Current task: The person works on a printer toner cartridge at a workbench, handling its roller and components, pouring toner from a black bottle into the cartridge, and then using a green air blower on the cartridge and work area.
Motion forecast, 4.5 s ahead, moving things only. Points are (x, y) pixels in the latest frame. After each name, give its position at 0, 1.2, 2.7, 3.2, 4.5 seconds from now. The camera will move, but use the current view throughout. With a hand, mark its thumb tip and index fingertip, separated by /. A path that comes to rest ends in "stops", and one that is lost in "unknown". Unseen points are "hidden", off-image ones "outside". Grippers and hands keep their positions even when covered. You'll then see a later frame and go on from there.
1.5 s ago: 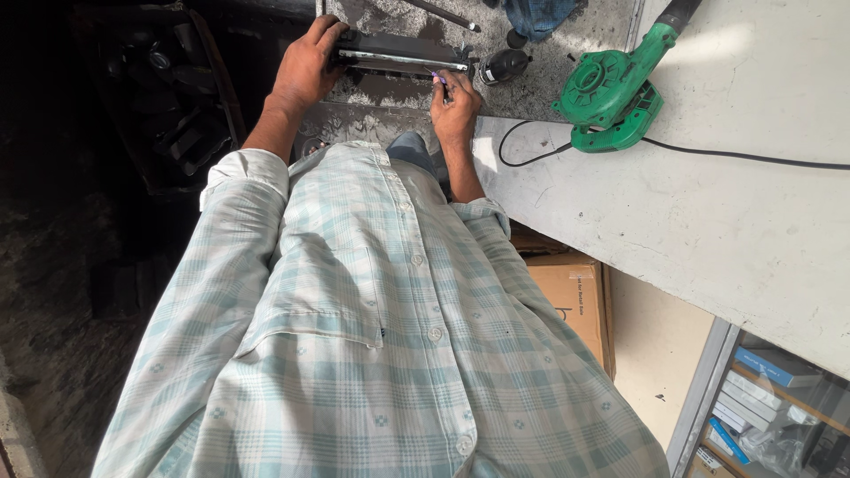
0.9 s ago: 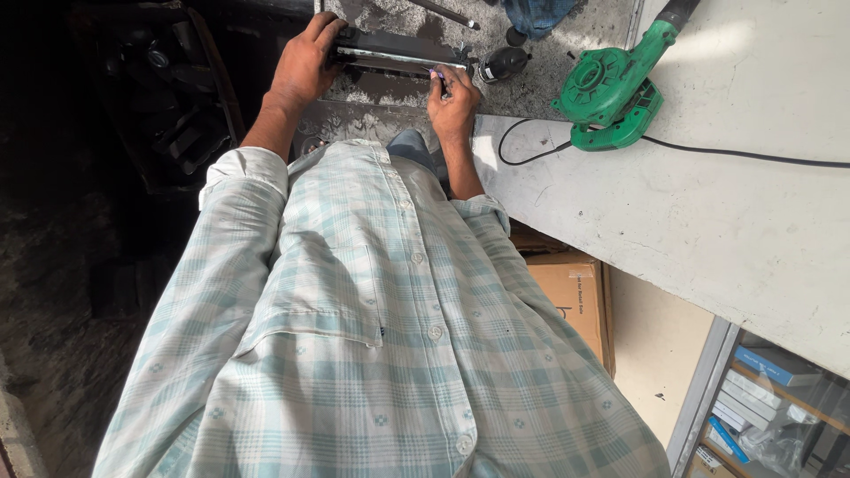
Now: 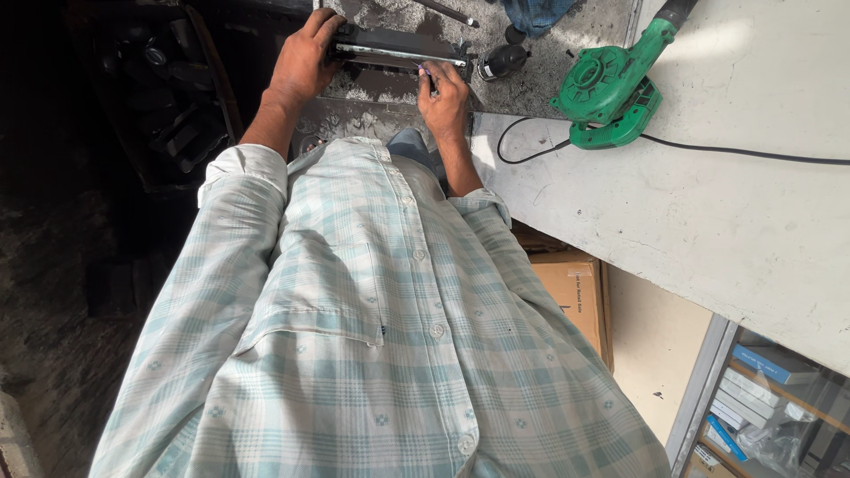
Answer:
small purple-handled screwdriver: (422, 70) (398, 65) (460, 59) (459, 53) (456, 64)
left hand: (346, 61)/(346, 9) (344, 65)/(347, 9) (348, 59)/outside (344, 50)/outside (341, 57)/outside
right hand: (418, 63)/(421, 51) (391, 56)/(392, 44) (472, 41)/(471, 37) (475, 24)/(468, 21) (472, 42)/(468, 36)

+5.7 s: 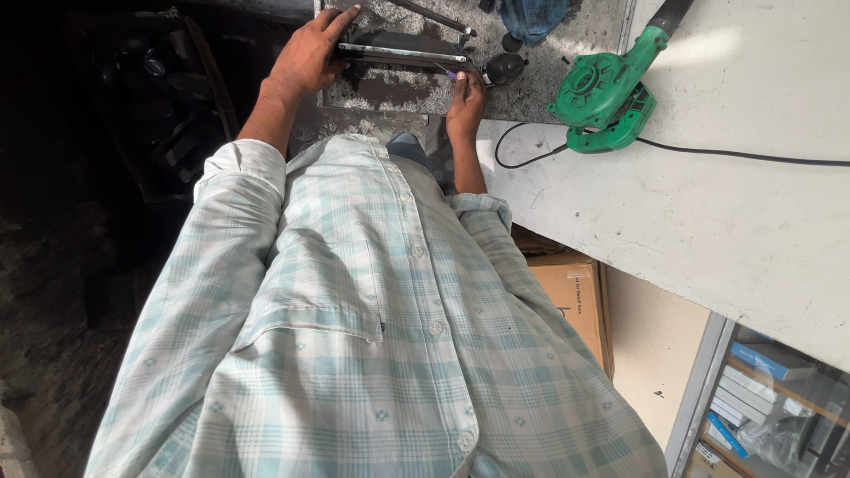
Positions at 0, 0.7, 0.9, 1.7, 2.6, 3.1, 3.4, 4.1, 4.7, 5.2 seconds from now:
black toner cartridge: (401, 53) (399, 44) (400, 47) (401, 47) (394, 38) (394, 38) (395, 35) (386, 32) (373, 42) (374, 38)
small purple-handled screwdriver: (450, 74) (513, 94) hidden hidden hidden hidden hidden (507, 62) stops
black toner bottle: (503, 69) (503, 69) (496, 66) (454, 74) (446, 45) (465, 45) (450, 32) (407, 21) (384, 26) (393, 22)
left hand: (343, 66)/outside (343, 58)/outside (343, 60)/outside (346, 63)/(354, 5) (341, 54)/outside (340, 54)/outside (339, 52)/outside (339, 53)/outside (339, 55)/outside (339, 48)/outside
right hand: (463, 52)/(458, 52) (497, 81)/(540, 62) (465, 74)/(525, 52) (452, 95)/(467, 50) (453, 71)/(455, 18) (467, 69)/(476, 17) (445, 58)/outside (402, 40)/outside (378, 38)/outside (386, 30)/outside

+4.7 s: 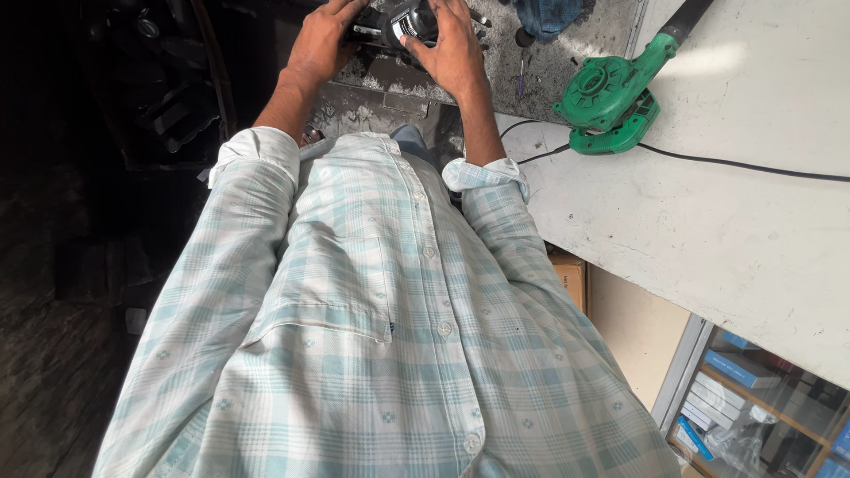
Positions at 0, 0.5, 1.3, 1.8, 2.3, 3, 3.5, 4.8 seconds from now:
black toner cartridge: (390, 39) (392, 34) (417, 32) (413, 20) (412, 37) (421, 20) (426, 18) (397, 30)
black toner bottle: (410, 25) (422, 23) (479, 56) (492, 68) (491, 73) (490, 73) (492, 72) (429, 24)
left hand: (354, 48)/outside (355, 41)/outside (354, 40)/outside (360, 27)/outside (336, 22)/outside (365, 32)/outside (375, 42)/outside (349, 40)/outside
right hand: (397, 36)/outside (406, 28)/outside (506, 50)/(483, 35) (516, 73)/(493, 47) (514, 77)/(492, 49) (513, 78)/(490, 52) (514, 80)/(492, 54) (416, 19)/outside

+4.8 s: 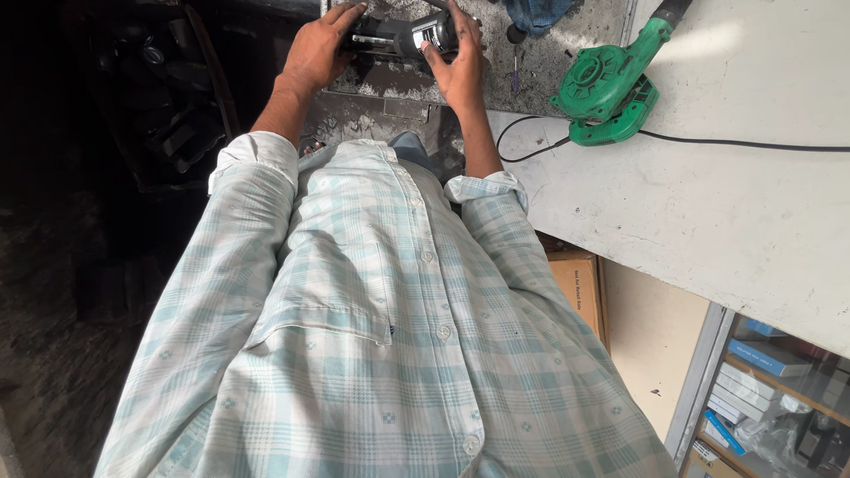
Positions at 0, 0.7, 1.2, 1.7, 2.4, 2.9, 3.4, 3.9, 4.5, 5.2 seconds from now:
black toner cartridge: (396, 44) (392, 41) (395, 48) (412, 41) (396, 50) (390, 51) (387, 47) (413, 43) (390, 48) (390, 56)
black toner bottle: (425, 37) (413, 23) (401, 19) (463, 54) (427, 42) (404, 30) (406, 25) (478, 61) (556, 65) (559, 66)
left hand: (351, 55)/outside (352, 57)/outside (353, 56)/outside (356, 56)/(369, 0) (355, 55)/(370, 2) (354, 55)/(370, 1) (354, 55)/(370, 1) (353, 56)/(367, 3) (325, 63)/(331, 4) (325, 74)/(333, 18)
right hand: (413, 33)/outside (399, 19)/outside (396, 8)/outside (492, 46)/(476, 26) (422, 30)/outside (395, 35)/outside (390, 30)/outside (504, 53)/(497, 31) (569, 77)/(536, 59) (506, 61)/(561, 38)

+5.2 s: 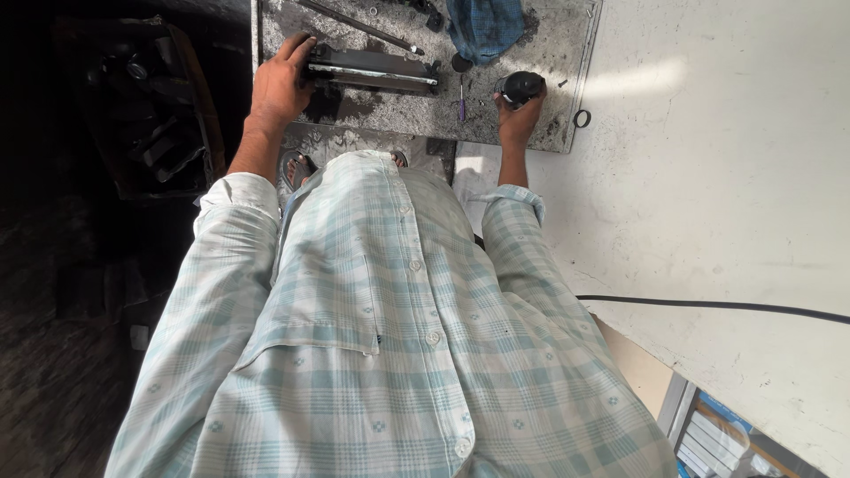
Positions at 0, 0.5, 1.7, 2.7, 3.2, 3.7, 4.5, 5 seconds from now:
black toner cartridge: (373, 72) (375, 78) (384, 80) (383, 84) (384, 84) (388, 84) (389, 82) (400, 84)
small purple-handled screwdriver: (461, 106) (461, 106) (463, 103) (431, 101) (410, 95) (407, 97) (403, 92) (378, 90)
left hand: (309, 88)/(315, 36) (312, 91)/(313, 45) (330, 90)/(320, 31) (327, 95)/(321, 40) (334, 97)/(326, 41) (337, 98)/(331, 44) (338, 96)/(333, 43) (348, 97)/(344, 45)
right hand: (489, 79)/(545, 57) (439, 94)/(448, 69) (452, 89)/(467, 73) (437, 103)/(440, 91) (415, 95)/(416, 84) (415, 98)/(416, 88) (407, 95)/(407, 84) (384, 97)/(383, 85)

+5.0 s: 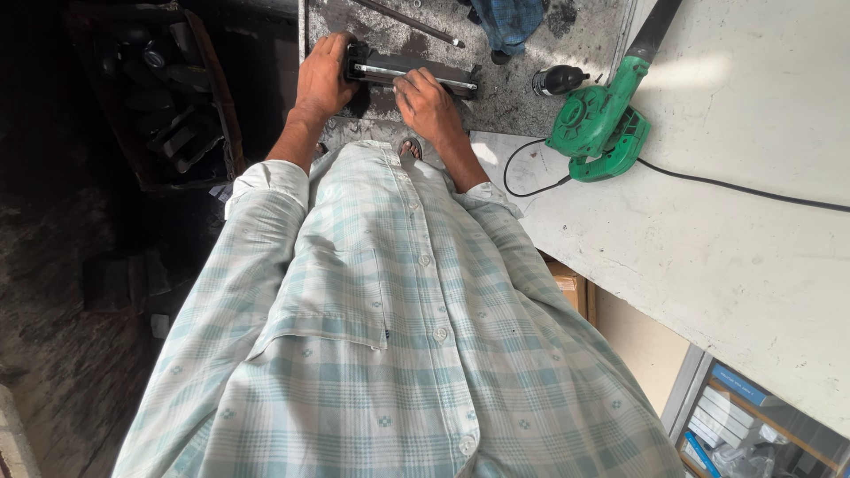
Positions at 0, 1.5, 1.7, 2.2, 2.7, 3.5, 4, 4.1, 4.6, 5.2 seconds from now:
black toner cartridge: (409, 72) (391, 69) (393, 67) (394, 68) (382, 63) (396, 64) (395, 60) (388, 58) (383, 48) (389, 53)
small purple-handled screwdriver: (396, 84) (501, 61) (501, 61) (501, 61) (501, 61) (501, 61) (501, 61) (501, 61) (501, 61) hidden
black toner bottle: (558, 81) (545, 75) (556, 57) (449, 75) (407, 54) (429, 40) (535, 79) (540, 79) stops
left hand: (357, 85)/(353, 32) (333, 86)/(322, 33) (334, 84)/(325, 32) (342, 83)/(333, 28) (353, 81)/(347, 24) (352, 81)/(345, 25) (333, 79)/(322, 22) (328, 76)/(315, 17) (315, 69)/(300, 8) (274, 141)/(266, 123)
right hand: (394, 86)/(394, 74) (519, 53)/(584, 59) (527, 42)/(581, 39) (436, 93)/(457, 50) (393, 73)/(399, 10) (415, 36)/outside (528, 89)/(537, 66) (515, 82)/(559, 56) (511, 68)/(572, 45) (457, 26)/(461, 3)

